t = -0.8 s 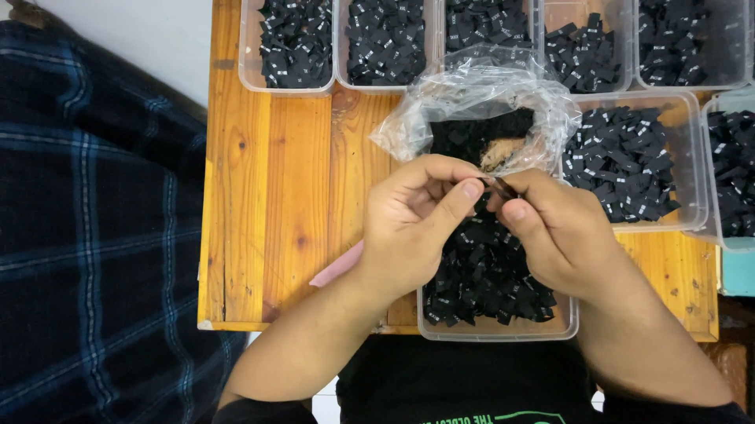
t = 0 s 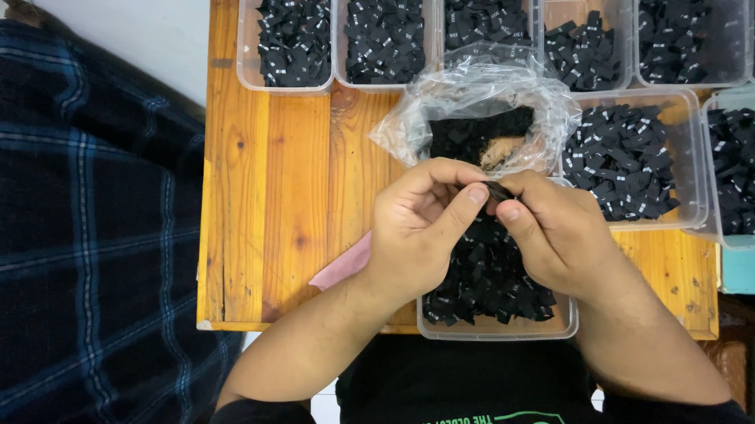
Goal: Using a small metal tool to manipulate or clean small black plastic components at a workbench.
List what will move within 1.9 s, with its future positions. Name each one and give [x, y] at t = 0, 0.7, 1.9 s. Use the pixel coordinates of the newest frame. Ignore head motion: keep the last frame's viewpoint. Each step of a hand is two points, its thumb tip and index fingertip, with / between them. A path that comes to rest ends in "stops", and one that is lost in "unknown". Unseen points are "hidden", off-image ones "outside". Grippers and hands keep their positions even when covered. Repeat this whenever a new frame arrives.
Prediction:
right hand: [508, 208]/[491, 194] [505, 207]/[493, 204] [503, 204]/[498, 207]

